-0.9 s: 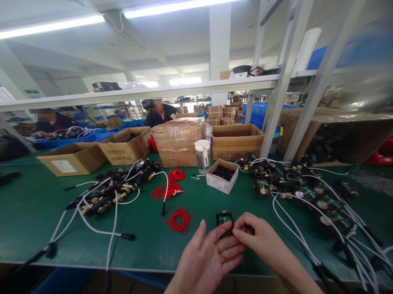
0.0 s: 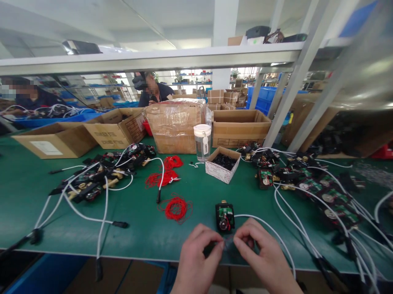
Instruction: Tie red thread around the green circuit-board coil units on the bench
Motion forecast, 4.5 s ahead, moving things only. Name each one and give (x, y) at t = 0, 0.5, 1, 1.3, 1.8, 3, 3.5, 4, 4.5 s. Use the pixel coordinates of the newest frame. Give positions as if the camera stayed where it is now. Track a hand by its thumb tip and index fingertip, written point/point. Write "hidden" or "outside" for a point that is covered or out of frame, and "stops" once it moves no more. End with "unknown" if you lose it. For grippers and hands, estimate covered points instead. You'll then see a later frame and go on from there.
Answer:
short red thread: (228, 240) (229, 233) (225, 211) (224, 207) stops
left hand: (223, 242)/(225, 245) (223, 233)/(225, 234) (216, 212)/(221, 212) (217, 209)/(221, 209) (217, 206)/(220, 208) (215, 205)/(221, 206) (215, 206)/(219, 205) (217, 205)/(220, 206) (214, 209)/(218, 204)
right hand: (235, 238)/(236, 247) (235, 230)/(236, 239) (233, 210)/(233, 217) (233, 209)/(231, 214) (232, 208)/(231, 214) (233, 205)/(231, 206) (230, 203)/(230, 206) (229, 204)/(230, 206) (233, 208)/(230, 205)

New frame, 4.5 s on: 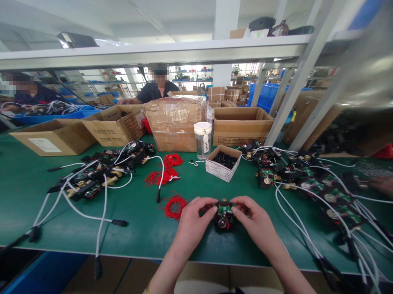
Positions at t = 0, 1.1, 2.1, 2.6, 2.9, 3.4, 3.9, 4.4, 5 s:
small black plastic piece: hidden hidden hidden (223, 152) (239, 199) (247, 222) (241, 223) (232, 218) (232, 217)
left hand: (214, 208)/(218, 204) (219, 230)/(217, 204) (214, 235)/(217, 202) (216, 234)/(217, 202) (226, 226)/(219, 203) (222, 218)/(219, 204) (222, 220)/(220, 203) (225, 233)/(224, 205) (221, 227)/(230, 203)
right hand: (234, 208)/(231, 205) (231, 227)/(229, 206) (216, 161)/(218, 157) (222, 154)/(222, 155) (239, 201)/(239, 197) (250, 224)/(246, 219) (242, 225)/(241, 221) (231, 218)/(231, 221) (231, 214)/(235, 219)

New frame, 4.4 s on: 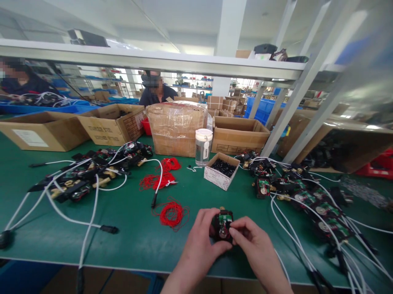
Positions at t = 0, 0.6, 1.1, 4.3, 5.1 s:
black coil unit with green circuit board and white cable: hidden hidden hidden (12, 193) outside
left hand: (223, 244)/(222, 214) (219, 237)/(229, 212) (219, 234)/(227, 212) (24, 198)/(16, 188) outside

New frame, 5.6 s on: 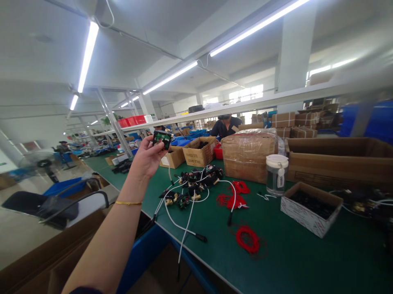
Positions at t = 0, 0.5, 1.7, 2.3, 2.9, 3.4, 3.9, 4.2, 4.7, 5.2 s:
black coil unit with green circuit board and white cable: (161, 140) hidden (319, 272) (335, 286) (332, 283) (332, 283) (347, 281) (377, 284) stops
short red thread: hidden hidden hidden hidden hidden (249, 231) (266, 232) (295, 255) (323, 273) (339, 280)

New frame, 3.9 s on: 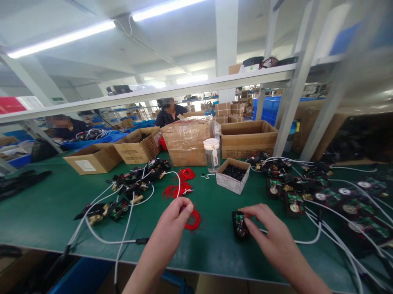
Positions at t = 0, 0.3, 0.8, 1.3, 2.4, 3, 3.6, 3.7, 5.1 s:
short red thread: (193, 213) (211, 223) (232, 225) (241, 224) (241, 212) (241, 217) (243, 234) (243, 238) (244, 229)
left hand: (194, 204)/(192, 212) (214, 213)/(211, 222) (230, 219)/(229, 219) (243, 222)/(239, 217) (238, 211)/(236, 209) (227, 198)/(233, 206) (242, 243)/(249, 213) (241, 245)/(251, 215) (236, 227)/(241, 231)
right hand: (247, 219)/(241, 216) (223, 228)/(217, 207) (237, 225)/(236, 220) (248, 214)/(241, 218) (246, 217)/(243, 215) (245, 218)/(243, 216) (249, 234)/(243, 236) (248, 241)/(245, 245) (253, 226)/(252, 233)

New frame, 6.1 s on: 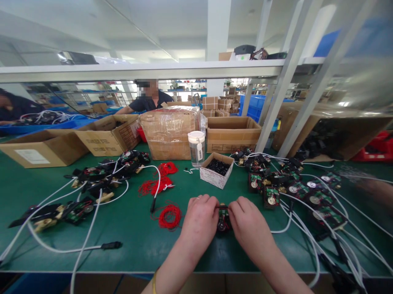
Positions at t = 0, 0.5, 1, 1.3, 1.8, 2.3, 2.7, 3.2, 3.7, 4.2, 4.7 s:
left hand: (215, 207)/(218, 211) (217, 208)/(219, 210) (218, 207)/(219, 209) (215, 203)/(217, 208) (215, 210)/(218, 208) (215, 210)/(217, 208) (213, 214)/(217, 208) (214, 228)/(217, 207) (216, 232)/(217, 207) (207, 237)/(216, 206) (217, 236)/(221, 205)
right hand: (231, 210)/(230, 216) (232, 209)/(231, 217) (231, 209)/(228, 208) (229, 206)/(228, 209) (228, 206)/(227, 209) (227, 207)/(227, 208) (231, 213)/(227, 208) (233, 228)/(227, 207) (227, 230)/(227, 206) (237, 210)/(237, 194) (209, 168)/(211, 166)

